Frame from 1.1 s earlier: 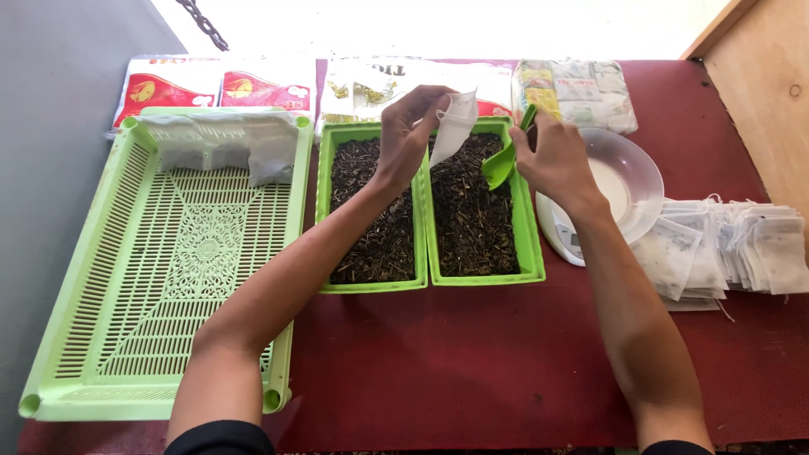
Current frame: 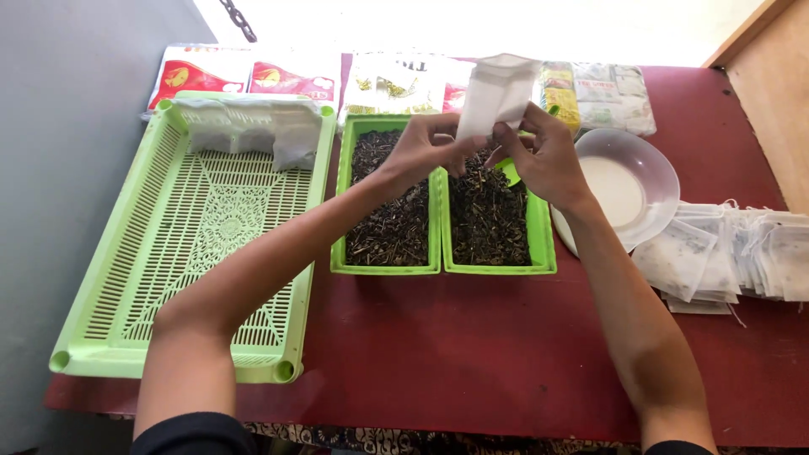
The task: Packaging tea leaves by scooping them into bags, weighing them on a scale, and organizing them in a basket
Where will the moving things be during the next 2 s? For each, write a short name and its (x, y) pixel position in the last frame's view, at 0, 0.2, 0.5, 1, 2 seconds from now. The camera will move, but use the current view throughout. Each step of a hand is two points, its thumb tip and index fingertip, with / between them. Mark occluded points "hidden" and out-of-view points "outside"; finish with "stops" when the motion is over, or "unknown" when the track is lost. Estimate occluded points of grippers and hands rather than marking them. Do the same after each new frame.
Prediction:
white empty tea bag: (496, 99) (479, 109) (482, 99) (487, 109) (479, 104)
right hand: (494, 127)/(485, 112) (482, 138)/(477, 122) (480, 135)/(476, 132) (491, 131)/(484, 111) (488, 133)/(489, 134)

